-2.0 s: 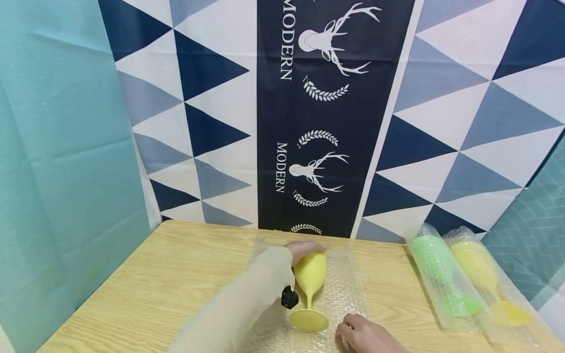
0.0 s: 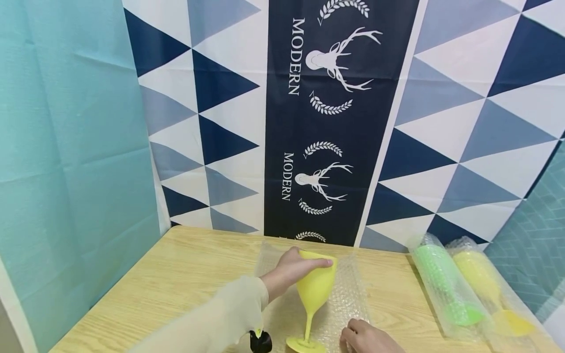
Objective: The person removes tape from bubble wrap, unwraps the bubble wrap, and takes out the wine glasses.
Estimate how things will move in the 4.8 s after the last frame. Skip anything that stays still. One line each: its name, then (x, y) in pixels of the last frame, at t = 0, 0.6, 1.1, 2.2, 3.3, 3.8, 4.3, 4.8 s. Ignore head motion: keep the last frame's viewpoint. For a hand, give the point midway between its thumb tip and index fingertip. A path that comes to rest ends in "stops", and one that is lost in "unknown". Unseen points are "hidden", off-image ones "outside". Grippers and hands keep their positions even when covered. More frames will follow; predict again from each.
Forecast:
yellow plastic wine glass: (313, 294) (312, 298) (305, 300) (271, 278) (243, 231) (231, 217) (220, 213) (214, 219)
left hand: (327, 259) (327, 265) (317, 270) (282, 260) (249, 213) (236, 199) (225, 195) (219, 200)

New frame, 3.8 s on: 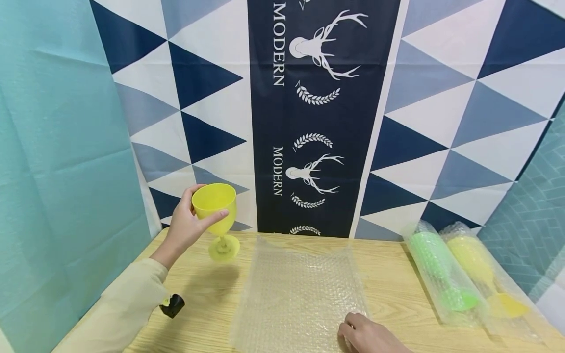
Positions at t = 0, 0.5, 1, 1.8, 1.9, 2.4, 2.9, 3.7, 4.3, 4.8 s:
yellow plastic wine glass: (217, 218) (207, 214) (202, 219) (200, 226) stops
left hand: (224, 198) (213, 194) (208, 200) (205, 207) (205, 208) (205, 209) (210, 229) (230, 245) (259, 256) (284, 278)

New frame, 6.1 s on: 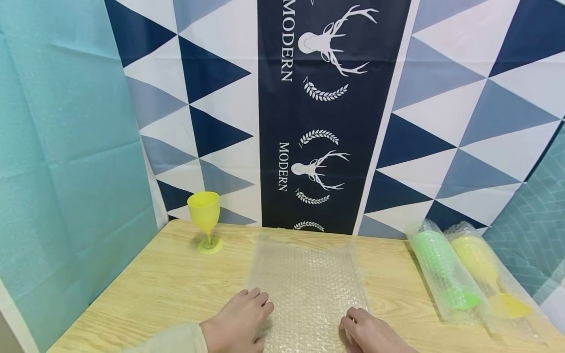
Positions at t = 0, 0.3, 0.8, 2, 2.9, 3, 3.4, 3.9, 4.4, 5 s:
right hand: (355, 340) (357, 340) (355, 339) (360, 345) (357, 343) (357, 343) (355, 345) (358, 344) (373, 346) (410, 318)

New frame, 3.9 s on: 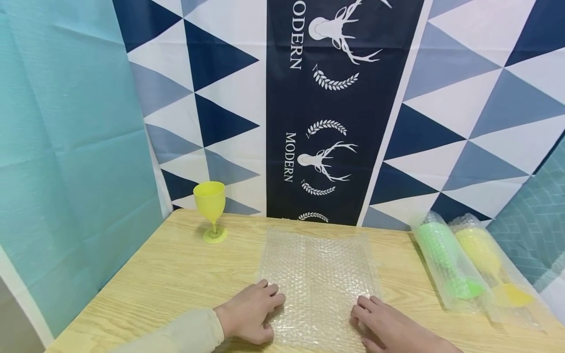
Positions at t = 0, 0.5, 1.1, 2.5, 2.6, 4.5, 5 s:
right hand: (364, 332) (378, 333) (415, 307) (458, 254) (457, 255) (455, 253) (454, 258)

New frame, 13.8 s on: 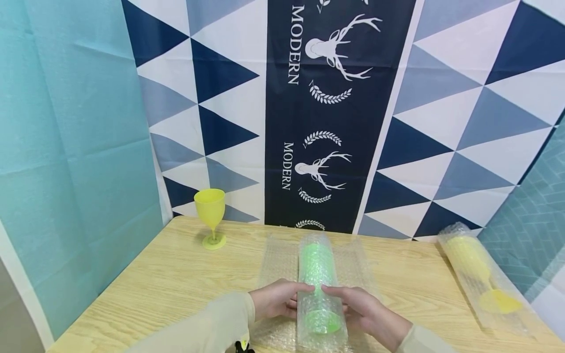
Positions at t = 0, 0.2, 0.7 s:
right hand: (333, 292) (339, 287) (334, 255)

